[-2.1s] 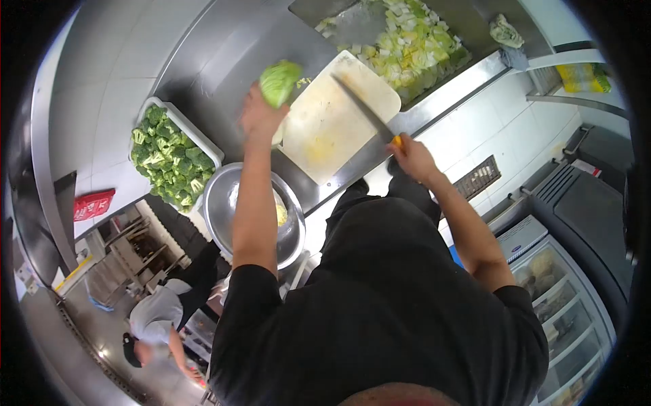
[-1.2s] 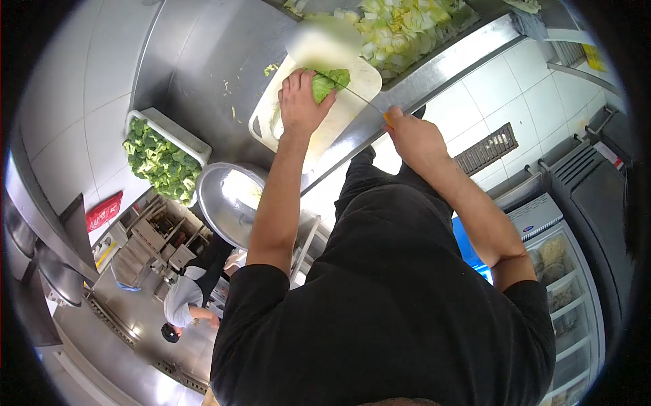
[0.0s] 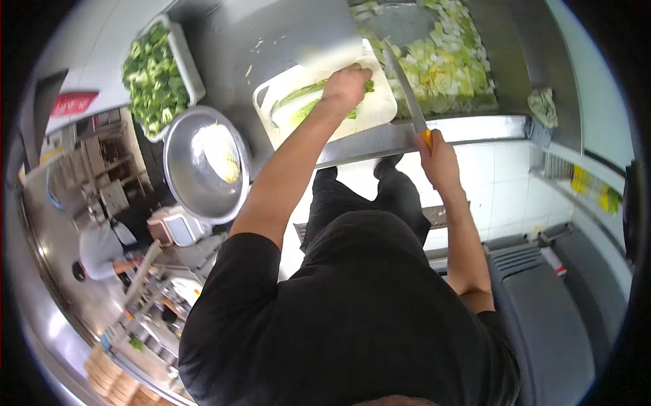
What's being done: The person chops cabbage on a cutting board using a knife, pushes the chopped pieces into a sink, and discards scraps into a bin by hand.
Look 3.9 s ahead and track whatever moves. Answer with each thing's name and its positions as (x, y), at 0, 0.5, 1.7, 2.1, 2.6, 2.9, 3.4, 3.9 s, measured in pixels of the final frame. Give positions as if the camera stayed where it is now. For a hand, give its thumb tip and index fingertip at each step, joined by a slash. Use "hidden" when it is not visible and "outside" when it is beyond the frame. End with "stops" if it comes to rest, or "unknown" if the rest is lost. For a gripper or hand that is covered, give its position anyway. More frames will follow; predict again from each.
knife with orange handle: (411, 98) (386, 124) (403, 208) (372, 127) (377, 125) (404, 123) (378, 126) (364, 100)
green napa cabbage: (307, 106) (307, 106) (307, 106) (307, 106) (327, 94) (343, 87) stops
leafy cabbage tip scrap: (368, 84) (210, 173) hidden hidden hidden hidden hidden hidden
left hand: (358, 86)/(368, 77) (209, 173)/(207, 168) (186, 229)/(184, 228) (165, 235)/(163, 236) (327, 115)/(322, 75) (344, 109)/(337, 68) (348, 105)/(347, 74) (347, 103)/(348, 74)
right hand: (419, 138)/(430, 142) (398, 158)/(411, 158) (380, 159)/(391, 159) (372, 158)/(387, 162) (385, 170)/(398, 168) (406, 168)/(418, 168) (391, 173)/(402, 170) (373, 136)/(383, 136)

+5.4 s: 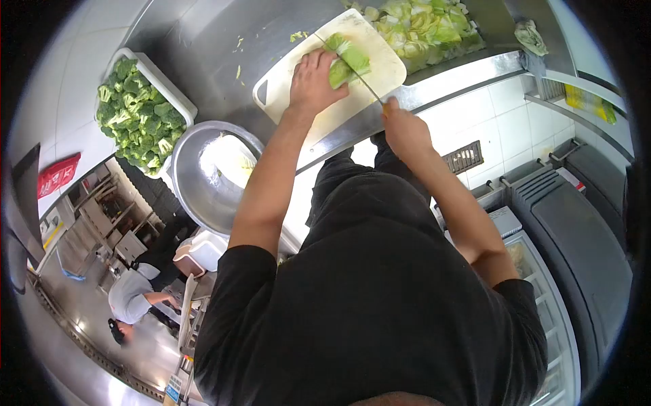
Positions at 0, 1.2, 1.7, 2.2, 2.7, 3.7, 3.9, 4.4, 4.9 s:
knife with orange handle: (357, 75) (383, 87) (354, 62) (405, 40) (360, 92) (340, 66) (360, 56) (398, 67) (392, 103)
green napa cabbage: (332, 71) (340, 63) (334, 65) (330, 69) (326, 72) (328, 75) (333, 74) (346, 60) (346, 62)
left hand: (343, 83)/(333, 55) (347, 83)/(335, 49) (347, 83)/(337, 49) (337, 89)/(318, 58) (332, 88)/(322, 60) (338, 89)/(322, 58) (344, 86)/(324, 57) (363, 76)/(338, 40) (350, 66)/(342, 48)
right hand: (386, 115)/(394, 113) (409, 127)/(421, 123) (373, 90)/(383, 88) (414, 71)/(428, 69) (389, 132)/(402, 128) (353, 94)/(367, 88) (377, 82)/(388, 76) (406, 97)/(417, 100) (402, 134)/(412, 138)

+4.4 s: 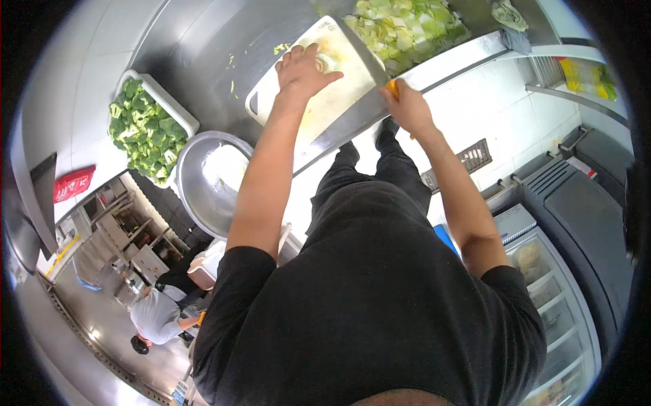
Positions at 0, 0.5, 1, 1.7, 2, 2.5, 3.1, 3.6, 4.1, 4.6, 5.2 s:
knife with orange handle: (370, 62) (369, 98) (370, 97) (355, 95) (356, 79) (368, 97) (354, 89) (342, 81) (332, 73) (350, 77) (388, 78)
green napa cabbage: (322, 64) (325, 65) (325, 66) (324, 66) (323, 66) (320, 66) (318, 67) (315, 68) (315, 72) (298, 83) hidden
left hand: (339, 76)/(313, 46) (326, 69)/(318, 53) (326, 70)/(318, 53) (325, 71)/(315, 55) (324, 71)/(314, 55) (328, 69)/(321, 54) (326, 70)/(318, 55) (324, 71)/(317, 55) (323, 77)/(317, 59) (308, 81)/(302, 74) (337, 66)/(328, 64)
right hand: (381, 90)/(396, 92) (383, 126)/(396, 130) (385, 127)/(397, 129) (367, 125)/(378, 126) (372, 109)/(384, 109) (386, 134)/(399, 133) (370, 120)/(381, 119) unknown

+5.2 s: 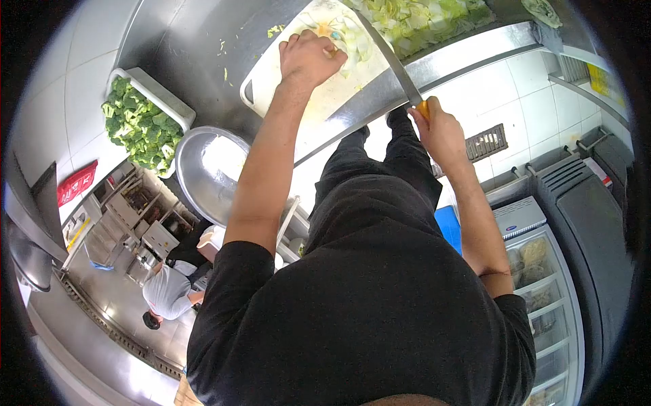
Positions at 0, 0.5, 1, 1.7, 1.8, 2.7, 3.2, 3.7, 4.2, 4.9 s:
knife with orange handle: (397, 67) (402, 69) (400, 72) (362, 63) (353, 67) (351, 96) (349, 96) (344, 87) (350, 86) (360, 110)
pale cabbage stalk chunk: (315, 61) (315, 61) (315, 61) (315, 61) (315, 61) (307, 64) (307, 68) (306, 68) (293, 73) (273, 87)
left hand: (338, 52)/(327, 48) (334, 45)/(341, 31) (336, 40)/(337, 33) (266, 122)/(264, 117) (280, 107)/(285, 108) (303, 80)/(292, 74) (303, 79)/(292, 73) (306, 77)/(294, 69) (298, 77)/(279, 80) (276, 84)/(260, 86)
right hand: (412, 110)/(428, 111) (416, 113)/(433, 114) (416, 114)/(432, 116) (393, 107)/(413, 102) (390, 112)/(409, 106) (390, 135)/(403, 129) (386, 139)/(398, 132) (372, 121)/(386, 112) (379, 121)/(395, 113) (391, 143)/(406, 134)

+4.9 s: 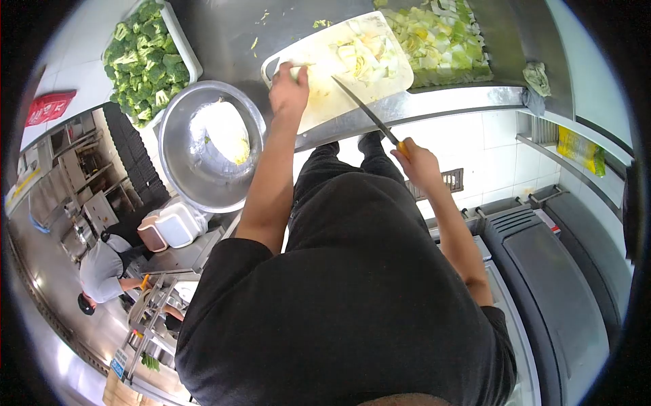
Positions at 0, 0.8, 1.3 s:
knife with orange handle: (373, 118) (358, 70) (353, 73)
pale cabbage stalk chunk: (296, 72) (300, 76) (328, 96)
left hand: (306, 69)/(287, 66) (312, 78)/(289, 68) (337, 103)/(316, 99)
right hand: (394, 152)/(407, 148) (372, 103)/(386, 105) (370, 106)/(381, 106)

